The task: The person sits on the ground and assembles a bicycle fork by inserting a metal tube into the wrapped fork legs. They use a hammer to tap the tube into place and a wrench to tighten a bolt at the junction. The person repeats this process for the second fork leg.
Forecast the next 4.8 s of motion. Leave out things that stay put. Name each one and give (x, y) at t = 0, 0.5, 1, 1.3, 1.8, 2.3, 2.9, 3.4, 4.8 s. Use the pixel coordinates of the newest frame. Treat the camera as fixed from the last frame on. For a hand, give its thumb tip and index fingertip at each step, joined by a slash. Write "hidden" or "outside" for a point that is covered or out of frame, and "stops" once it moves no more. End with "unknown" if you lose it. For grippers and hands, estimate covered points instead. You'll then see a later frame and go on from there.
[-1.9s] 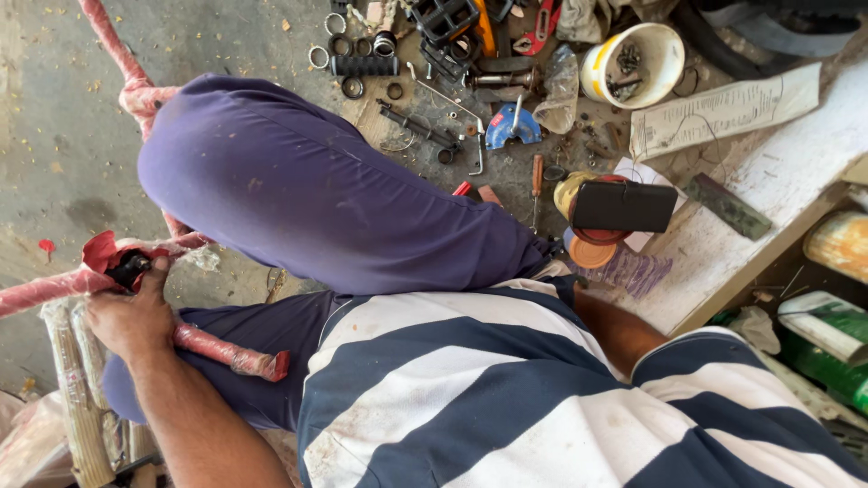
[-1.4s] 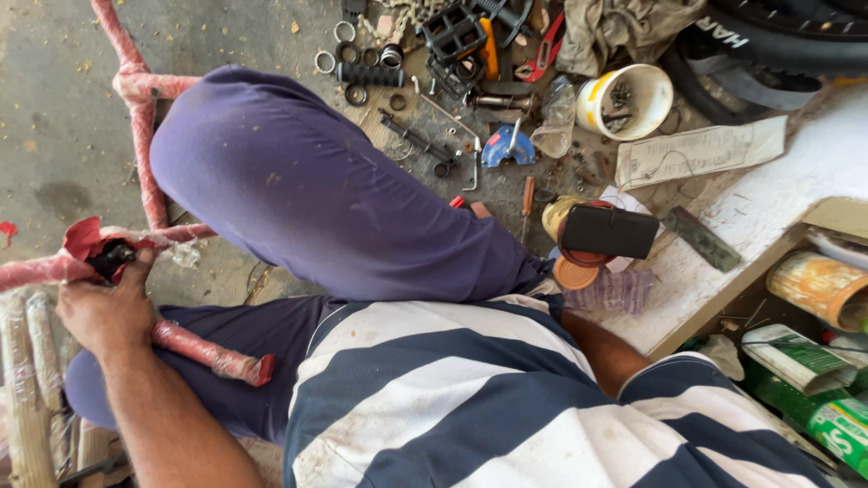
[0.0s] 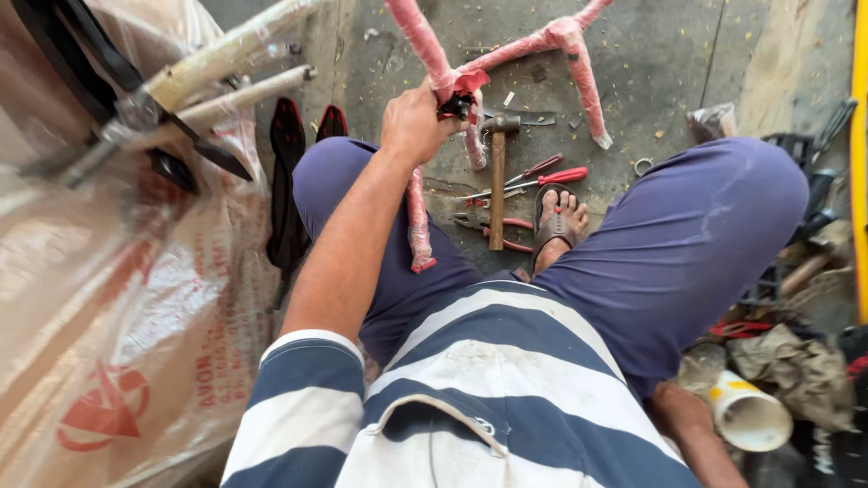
pink plastic-wrapped handlebar with stem: (453, 98) (469, 95) (493, 99) (494, 100) (478, 115) (461, 115) (473, 125) (461, 106) (453, 120)
silver offset ring wrench: hidden (768, 183) (554, 173) (578, 141) (551, 163) (526, 155) (576, 152) (549, 144) (505, 165)
left hand: (465, 125)/(443, 89) (480, 122)/(471, 84) (488, 112)/(471, 87) (474, 108)/(472, 94) (468, 136)/(463, 105) (460, 133)/(445, 108) (473, 145)/(458, 124) (460, 125)/(445, 106) (453, 140)/(437, 118)
right hand: (646, 393)/(649, 389) (729, 240)/(726, 210) (532, 178)/(552, 181) (539, 145)/(567, 149) (518, 170)/(544, 176) (490, 162)/(489, 155) (503, 164)/(526, 165) (492, 157)/(513, 153) (462, 156)/(477, 156)

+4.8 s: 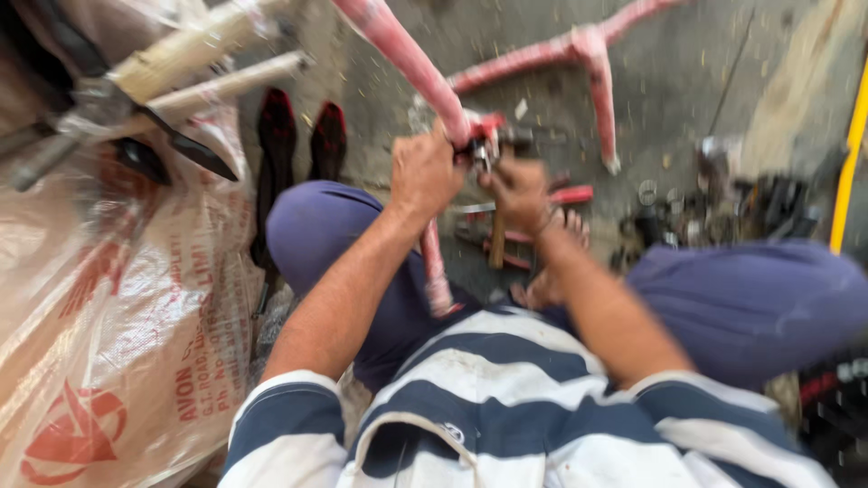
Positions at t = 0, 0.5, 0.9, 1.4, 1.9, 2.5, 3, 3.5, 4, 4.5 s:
pink plastic-wrapped handlebar with stem: (468, 136) (478, 131) (470, 144) (493, 133) (468, 141) (477, 126) (465, 141) (470, 137) (484, 136) (474, 126)
silver offset ring wrench: (515, 183) (578, 133) (532, 185) (550, 150) (513, 184) (556, 124) (557, 142) (511, 176) (592, 140) (545, 169)
left hand: (466, 156)/(451, 131) (478, 145)/(460, 123) (469, 167)/(455, 136) (492, 151)/(470, 130) (464, 158)/(447, 134) (481, 142)/(455, 115) (472, 157)/(453, 132) (473, 154)/(452, 126) (486, 152)/(469, 130) (473, 144)/(454, 118)
right hand: (475, 174)/(490, 174) (514, 159)/(527, 159) (484, 176)/(504, 178) (530, 164)/(539, 163) (487, 172)/(509, 179) (518, 163)/(529, 160) (508, 179)/(524, 183) (480, 167)/(498, 170) (521, 165)/(538, 172) (491, 170)/(513, 170)

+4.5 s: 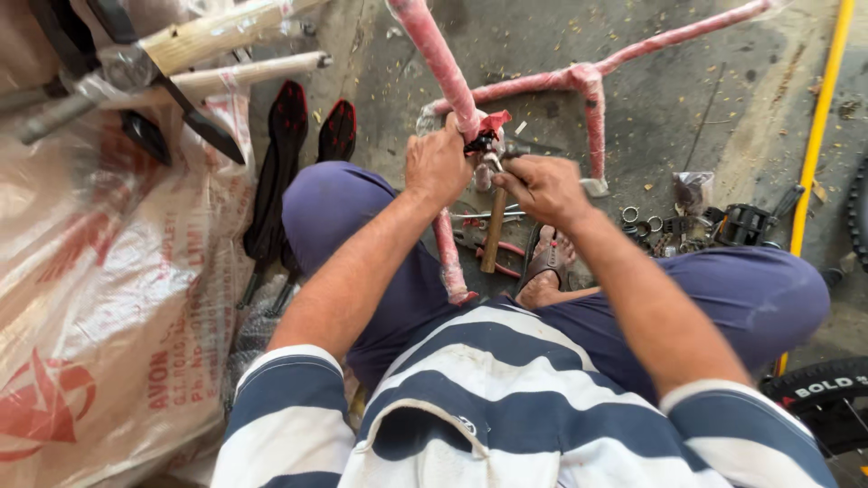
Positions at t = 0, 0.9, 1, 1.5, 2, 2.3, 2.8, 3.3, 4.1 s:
pink plastic-wrapped handlebar with stem: (479, 134) (479, 153) (471, 143) (490, 142) (486, 142) (497, 139) (503, 167) (499, 154) (522, 117)
silver offset ring wrench: (542, 178) (529, 213) (522, 193) (582, 166) (523, 191) (546, 184) (590, 211) (529, 189) (556, 148)
left hand: (476, 151)/(461, 125) (468, 170)/(462, 144) (466, 159)/(456, 133) (486, 154)/(473, 133) (481, 160)/(471, 132) (489, 153)/(480, 128) (499, 176)/(499, 157) (490, 167)/(489, 140) (525, 113)/(533, 118)
right hand: (492, 175)/(512, 177) (481, 177)/(497, 182) (479, 170)/(493, 176) (513, 183)/(537, 177) (492, 180)/(505, 173) (519, 187)/(522, 181) (519, 210)/(553, 212) (501, 202)/(525, 203) (525, 178)/(544, 122)

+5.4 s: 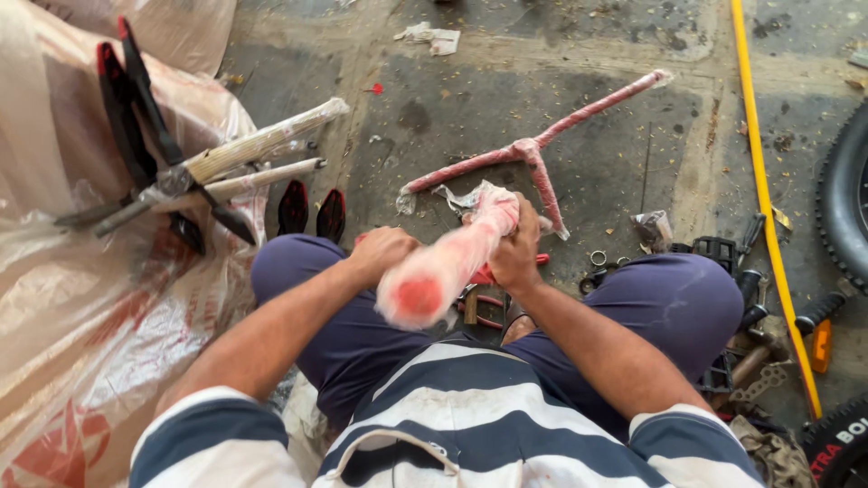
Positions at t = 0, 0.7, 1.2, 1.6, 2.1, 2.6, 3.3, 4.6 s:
pink plastic-wrapped handlebar with stem: (481, 237) (451, 208) (463, 190) (528, 181) (511, 213) (531, 161) (570, 142) (578, 141)
left hand: (422, 263)/(414, 260) (413, 263)/(411, 245) (442, 243)/(428, 229) (403, 178)/(390, 181) (433, 242)/(428, 240) (491, 239)/(470, 205) (410, 144)/(433, 144) (411, 155)/(422, 160)
right hand: (476, 222)/(503, 195) (425, 205)/(465, 188) (431, 187)/(471, 171) (507, 172)/(509, 156) (481, 191)/(496, 171) (508, 147)/(515, 138) (574, 121)/(567, 119) (579, 134)/(577, 120)

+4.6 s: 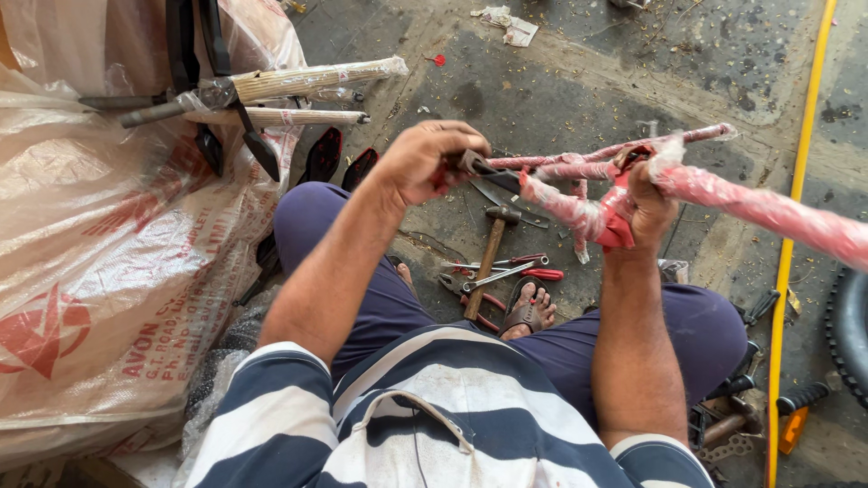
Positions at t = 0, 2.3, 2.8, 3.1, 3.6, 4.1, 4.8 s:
pink plastic-wrapped handlebar with stem: (640, 174) hidden hidden hidden (562, 218) (583, 201) (573, 198)
left hand: (474, 140)/(482, 148) (245, 228)/(267, 239) (342, 292)/(344, 290) (178, 479)/(177, 478) (251, 414)/(251, 406) (212, 419)/(201, 414) (482, 211)/(470, 204)

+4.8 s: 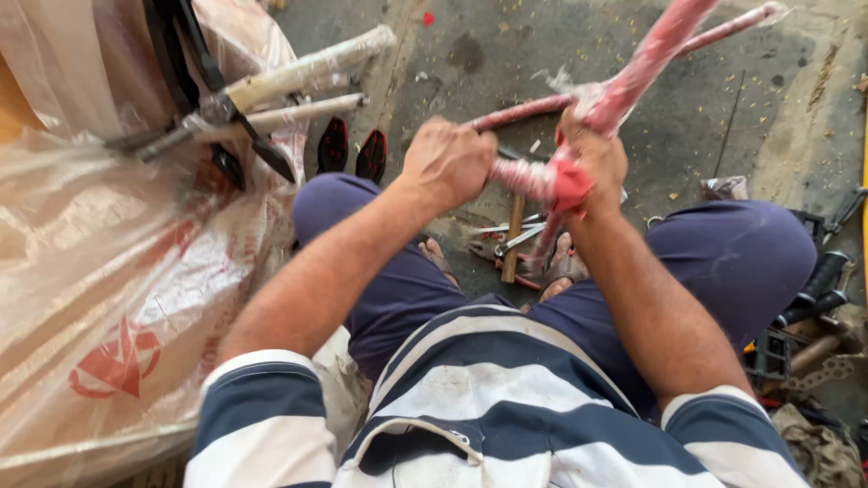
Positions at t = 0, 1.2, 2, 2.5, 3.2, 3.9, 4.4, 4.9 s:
pink plastic-wrapped handlebar with stem: (586, 129) (569, 120) (620, 107) (646, 238) (616, 242) (583, 135) (519, 130) (482, 100)
left hand: (488, 167)/(475, 162) (543, 167)/(523, 155) (433, 168)/(390, 82) (406, 213)/(398, 202) (496, 190)/(486, 170) (541, 152)/(538, 113) (512, 184)/(503, 61) (534, 100)/(511, 89)
right hand: (563, 113)/(564, 118) (544, 96)/(570, 84) (637, 117)/(621, 101) (621, 251)/(613, 224) (622, 235)/(624, 219) (541, 166)/(546, 151) (470, 169)/(475, 137) (474, 127)/(450, 6)

